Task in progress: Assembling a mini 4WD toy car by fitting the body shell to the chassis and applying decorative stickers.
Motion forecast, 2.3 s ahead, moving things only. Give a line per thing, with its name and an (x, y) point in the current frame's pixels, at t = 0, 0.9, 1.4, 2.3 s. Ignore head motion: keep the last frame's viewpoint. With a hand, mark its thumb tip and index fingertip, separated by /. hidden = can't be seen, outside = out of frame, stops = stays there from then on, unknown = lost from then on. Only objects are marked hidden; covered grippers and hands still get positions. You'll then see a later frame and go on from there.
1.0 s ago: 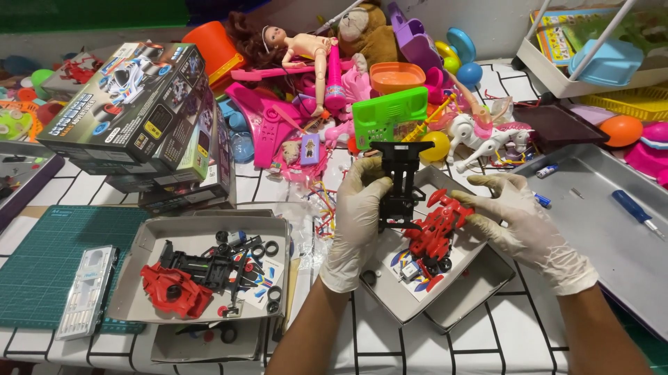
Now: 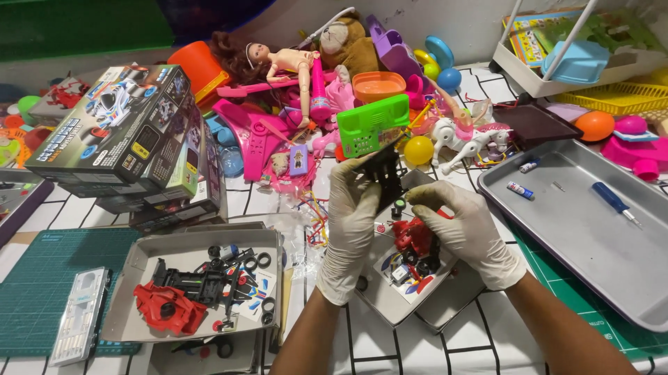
black toy car chassis: (383, 175) (332, 164) stops
left hand: (384, 182)/(374, 164) (323, 167)/(306, 153) (323, 167)/(307, 154) (327, 167)/(317, 151)
right hand: (410, 204)/(408, 191) (385, 229)/(391, 222) (388, 221)/(387, 212) (395, 228)/(403, 218)

